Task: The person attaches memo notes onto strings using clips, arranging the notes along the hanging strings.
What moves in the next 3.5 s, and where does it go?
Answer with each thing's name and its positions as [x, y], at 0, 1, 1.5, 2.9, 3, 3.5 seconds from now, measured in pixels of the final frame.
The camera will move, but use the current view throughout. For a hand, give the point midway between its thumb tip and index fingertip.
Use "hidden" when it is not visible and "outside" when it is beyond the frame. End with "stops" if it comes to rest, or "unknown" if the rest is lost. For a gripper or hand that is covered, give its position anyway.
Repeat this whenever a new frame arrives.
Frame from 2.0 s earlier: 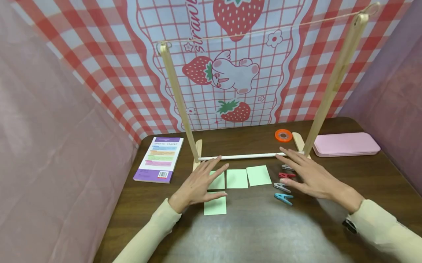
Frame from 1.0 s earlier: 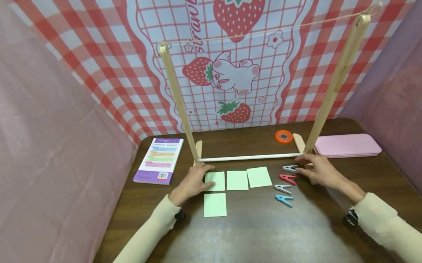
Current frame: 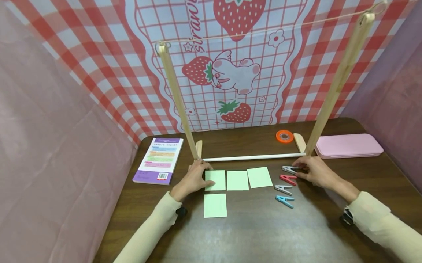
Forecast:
green memo note: [215, 180] [215, 178] [218, 169] [206, 113] [203, 106] [200, 85]
gray clothespin: [289, 169] [285, 164] [274, 159] [239, 94] [235, 89] [222, 62]
left hand: [214, 177] [207, 173] [208, 166] [194, 120] [192, 115] [188, 95]
right hand: [293, 170] [287, 164] [278, 159] [238, 94] [236, 87] [222, 56]

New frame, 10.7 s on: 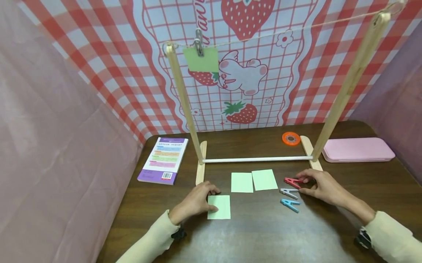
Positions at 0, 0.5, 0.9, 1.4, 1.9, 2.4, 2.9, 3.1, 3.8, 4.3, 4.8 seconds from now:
green memo note: [219, 207] [219, 207] [218, 207] [219, 209] [220, 208] [227, 196] [229, 176] [229, 169] [232, 149] [232, 132] [228, 110]
red clothespin: [293, 182] [293, 181] [294, 180] [295, 176] [295, 170] [289, 163] [283, 156] [277, 152] [266, 130] [261, 107] [255, 84]
left hand: [219, 201] [217, 202] [215, 203] [216, 201] [215, 200] [217, 190] [219, 174] [219, 169] [222, 153] [222, 136] [220, 117]
right hand: [297, 183] [297, 184] [298, 183] [298, 178] [295, 170] [290, 164] [279, 156] [276, 152] [264, 129] [262, 106] [254, 81]

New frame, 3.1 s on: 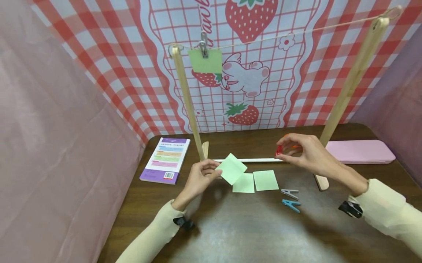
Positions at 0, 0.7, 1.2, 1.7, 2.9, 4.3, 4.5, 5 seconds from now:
green memo note: [231, 169] [234, 149] [234, 132] [231, 110] [231, 77] [236, 67] stops
red clothespin: [279, 151] [267, 129] [263, 106] [258, 83] [240, 30] [231, 42] [233, 39] [233, 45]
left hand: [221, 169] [224, 153] [224, 137] [222, 117] [222, 88] [225, 78] stops
right hand: [277, 152] [266, 129] [264, 107] [257, 82] [239, 17] [229, 28] [230, 27] [229, 34]

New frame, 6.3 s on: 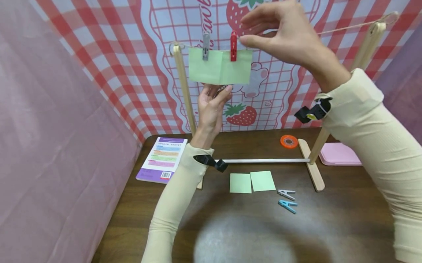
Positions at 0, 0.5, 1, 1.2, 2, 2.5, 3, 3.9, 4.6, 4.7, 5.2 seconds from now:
gray clothespin: [286, 194] [286, 194] [286, 194] [286, 194] [286, 194] [286, 194] [287, 192] [286, 192] [289, 190] [290, 189] [292, 185]
left hand: [225, 83] [223, 95] [226, 119] [225, 127] [232, 167] [234, 179] [236, 178] [236, 180] [235, 179] [235, 178] [233, 174]
right hand: [243, 33] [269, 43] [279, 95] [281, 112] [284, 163] [285, 182] [288, 192] [291, 195] [293, 191] [293, 190] [294, 185]

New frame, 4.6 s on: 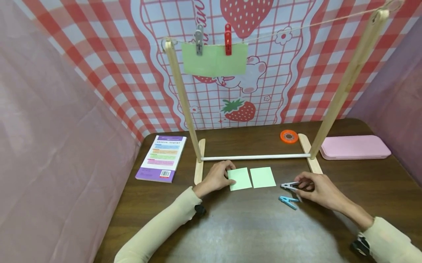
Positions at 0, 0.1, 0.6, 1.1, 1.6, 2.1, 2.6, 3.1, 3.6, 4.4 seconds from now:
green memo note: [239, 179] [239, 179] [240, 179] [240, 178] [240, 169] [243, 153] [249, 143] [254, 125] [256, 103] [258, 79]
gray clothespin: [289, 186] [290, 186] [292, 181] [292, 177] [287, 171] [280, 158] [277, 139] [275, 113] [274, 84] [270, 45]
left hand: [235, 176] [235, 175] [232, 171] [230, 172] [229, 165] [231, 154] [236, 144] [241, 129] [242, 110] [244, 92]
right hand: [294, 187] [294, 186] [294, 181] [292, 175] [286, 168] [280, 159] [275, 140] [273, 113] [273, 84] [272, 38]

